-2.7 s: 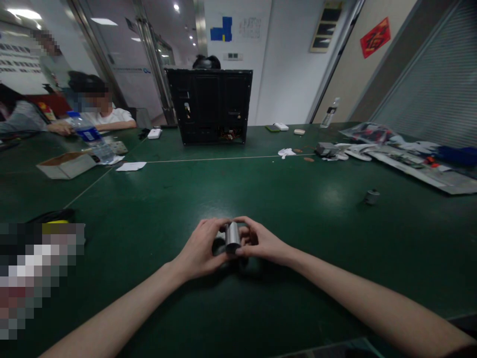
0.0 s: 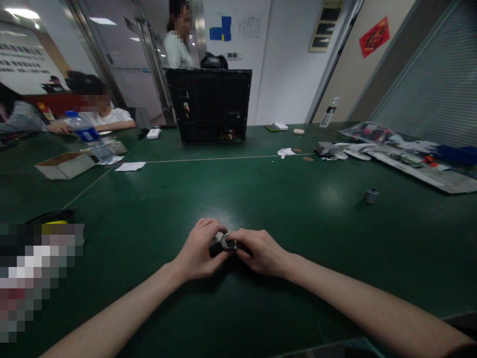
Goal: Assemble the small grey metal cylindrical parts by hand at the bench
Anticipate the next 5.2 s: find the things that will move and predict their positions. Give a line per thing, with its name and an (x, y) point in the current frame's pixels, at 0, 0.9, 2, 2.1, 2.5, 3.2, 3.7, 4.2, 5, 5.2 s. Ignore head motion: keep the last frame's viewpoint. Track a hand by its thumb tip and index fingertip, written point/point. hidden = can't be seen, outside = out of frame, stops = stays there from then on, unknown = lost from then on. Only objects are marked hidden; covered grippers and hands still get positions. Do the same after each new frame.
left hand: (229, 249)/(230, 238) (225, 240)/(232, 231) (230, 246)/(233, 231) (230, 247)/(233, 232) (231, 247)/(235, 234) (233, 251)/(237, 233) (233, 248)/(235, 242) (234, 243)/(234, 251) (235, 246)/(238, 236) (230, 241)/(231, 227)
right hand: (239, 253)/(226, 243) (238, 245)/(233, 241) (239, 242)/(233, 238) (240, 241)/(234, 238) (240, 237)/(235, 238) (241, 237)/(235, 237) (242, 233)/(237, 234) (236, 231)/(238, 233) (240, 225)/(241, 225) (242, 226)/(241, 226)

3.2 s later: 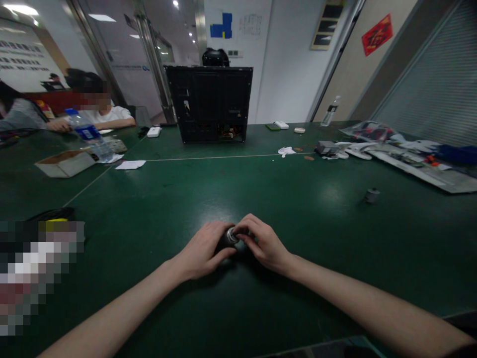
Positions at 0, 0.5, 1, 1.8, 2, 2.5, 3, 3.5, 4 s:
large silver metal cylinder: (230, 238) (232, 238) (231, 246) (234, 241) (229, 234) (229, 233) (236, 225) (444, 211) hidden
left hand: (233, 249)/(237, 232) (233, 246)/(235, 240) (234, 241)/(234, 249) (235, 245)/(238, 234) (230, 239)/(231, 226) (232, 243)/(229, 223) (234, 246)/(223, 212) (235, 247)/(226, 216) (236, 251)/(230, 219)
right hand: (241, 235)/(235, 236) (242, 232)/(237, 232) (236, 229)/(238, 232) (240, 224)/(242, 223) (242, 224)/(241, 224) (242, 237)/(237, 228) (233, 232)/(233, 219) (413, 209)/(424, 214) (388, 195)/(412, 175)

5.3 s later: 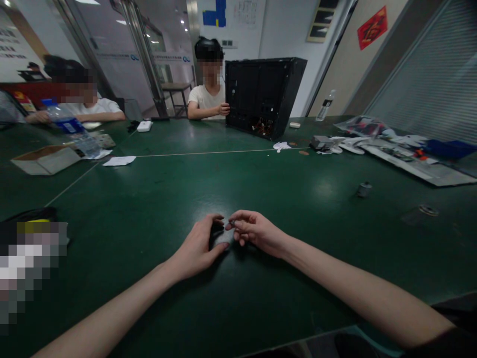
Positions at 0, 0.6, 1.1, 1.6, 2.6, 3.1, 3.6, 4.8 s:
tiny metal ring: (232, 223) (231, 225) (231, 224) (231, 224) (230, 228) (230, 228) (229, 229) (231, 233)
left hand: (226, 244)/(225, 219) (227, 244)/(226, 220) (226, 244)/(226, 222) (227, 244)/(228, 226) (227, 244)/(228, 229) stops
right hand: (236, 225)/(230, 222) (234, 229)/(227, 224) (234, 225)/(227, 223) (235, 224)/(229, 224) (234, 235)/(230, 226) (234, 234)/(230, 227) (233, 234)/(227, 229) (234, 237)/(230, 233)

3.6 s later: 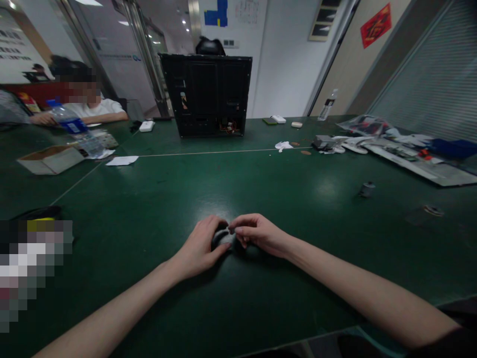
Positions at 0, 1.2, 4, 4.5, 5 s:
small dark grey cylindrical motor: (367, 189) (367, 189) (367, 189) (367, 189) (296, 213)

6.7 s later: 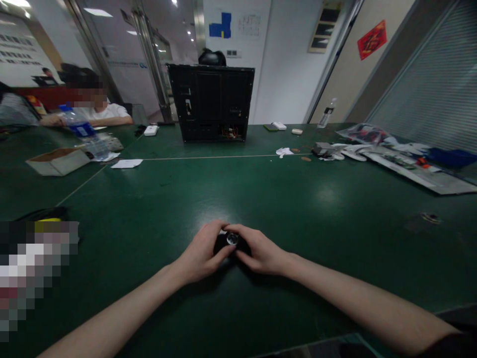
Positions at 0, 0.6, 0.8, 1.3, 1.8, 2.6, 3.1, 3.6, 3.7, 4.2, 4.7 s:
left hand: (232, 246)/(233, 231) (232, 247)/(230, 230) (232, 245)/(230, 237) (232, 249)/(234, 240) (234, 252)/(235, 241) (230, 234)/(229, 235) (230, 236)/(229, 231) (232, 244)/(232, 232) (232, 244)/(232, 232) (232, 245)/(233, 234) (236, 247)/(230, 235)
right hand: (237, 255)/(223, 232) (236, 253)/(225, 226) (237, 253)/(225, 227) (241, 252)/(227, 229) (241, 253)/(230, 231) (239, 251)/(229, 225) stops

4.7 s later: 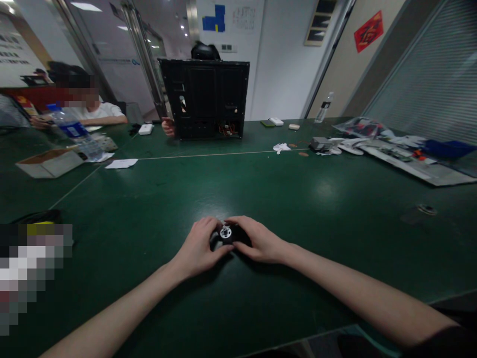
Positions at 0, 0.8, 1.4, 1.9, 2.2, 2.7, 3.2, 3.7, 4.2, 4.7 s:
small dark grey cylindrical motor: (226, 235) (228, 237) (232, 237) (231, 230) (232, 231) (234, 231) (234, 231) (260, 193) (370, 187) (367, 188)
left hand: (232, 245)/(226, 234) (229, 249)/(226, 243) (227, 249)/(225, 248) (227, 246)/(224, 246) (226, 244)/(226, 244) stops
right hand: (235, 247)/(225, 223) (239, 244)/(226, 225) (234, 246)/(228, 232) (235, 239)/(228, 222) (233, 237)/(228, 223) (243, 221)/(240, 219) (242, 232)/(236, 222) (257, 199)/(259, 191) (359, 185)/(367, 185) (298, 181)/(300, 172)

